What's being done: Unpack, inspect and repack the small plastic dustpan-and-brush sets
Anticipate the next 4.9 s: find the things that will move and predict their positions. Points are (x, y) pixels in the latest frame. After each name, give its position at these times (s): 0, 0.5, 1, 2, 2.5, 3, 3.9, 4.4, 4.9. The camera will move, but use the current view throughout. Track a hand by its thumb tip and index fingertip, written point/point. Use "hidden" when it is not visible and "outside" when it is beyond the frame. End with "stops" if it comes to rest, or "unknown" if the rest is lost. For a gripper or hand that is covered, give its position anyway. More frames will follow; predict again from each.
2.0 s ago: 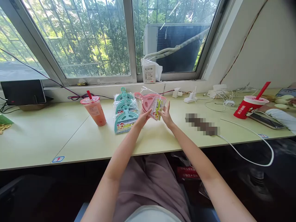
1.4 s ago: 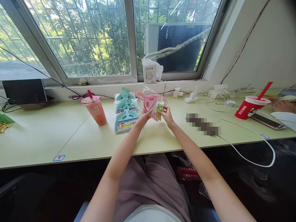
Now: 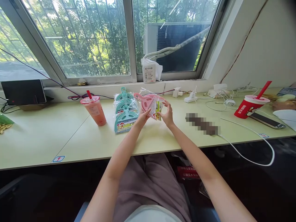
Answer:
pink dustpan-and-brush set in clear bag: (151, 105) (152, 105) (153, 105) (154, 106) (156, 105) (157, 102) (154, 102) (157, 103) (157, 104)
left hand: (151, 109)/(149, 103) (152, 109)/(149, 103) (156, 113)/(153, 106) (155, 114)/(151, 105) (163, 117)/(162, 111) (155, 109)/(153, 106) (152, 110)/(148, 106) (161, 115)/(155, 108) (158, 115)/(153, 108)
right hand: (158, 111)/(163, 101) (157, 111)/(159, 105) (158, 110)/(162, 107) (159, 109)/(161, 112) (160, 110)/(162, 113) (161, 110)/(163, 110) (156, 111)/(158, 111) (160, 111)/(162, 111) (158, 111)/(161, 111)

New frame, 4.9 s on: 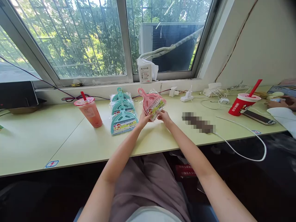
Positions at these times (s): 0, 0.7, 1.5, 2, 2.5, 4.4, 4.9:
pink dustpan-and-brush set in clear bag: (153, 104) (153, 104) (156, 111) (156, 109) (158, 105) (152, 103) (151, 103)
left hand: (154, 115)/(149, 108) (146, 112)/(148, 110) (155, 119)/(152, 116) (153, 120)/(151, 111) unknown
right hand: (154, 111)/(157, 111) (164, 105)/(167, 97) (165, 104)/(168, 107) (164, 107)/(167, 106) (165, 107)/(167, 108) (157, 107)/(162, 108) (162, 105)/(162, 110)

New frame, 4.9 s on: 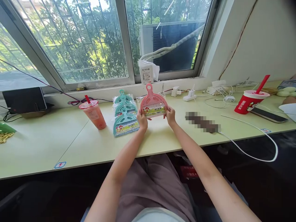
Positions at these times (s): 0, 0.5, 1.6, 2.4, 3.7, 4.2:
pink dustpan-and-brush set in clear bag: (153, 104) (149, 104) (154, 107) (154, 107) (169, 102) (171, 102)
left hand: (143, 109)/(145, 111) (140, 109)/(142, 110) (147, 112)/(149, 113) (149, 116)/(149, 115) (148, 114)/(148, 114) (157, 119)/(155, 116)
right hand: (164, 106)/(164, 111) (157, 110)/(155, 113) (161, 110)/(162, 114) (160, 110)/(162, 114) (177, 93)/(176, 95) (224, 124)/(216, 126)

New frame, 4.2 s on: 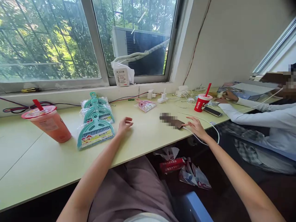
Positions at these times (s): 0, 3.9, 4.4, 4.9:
right hand: (188, 122)/(183, 124) (165, 156)/(160, 156) (156, 166)/(151, 164) (154, 167)/(152, 172)

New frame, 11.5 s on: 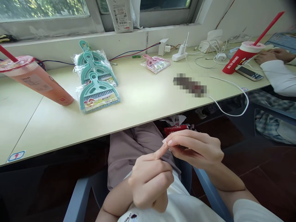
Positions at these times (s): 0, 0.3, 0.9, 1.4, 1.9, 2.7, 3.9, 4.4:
right hand: (166, 147)/(165, 145) (169, 151)/(170, 152) (176, 156)/(171, 153) (171, 149)/(169, 149) (176, 153)/(171, 155) (170, 156)/(171, 157) unknown

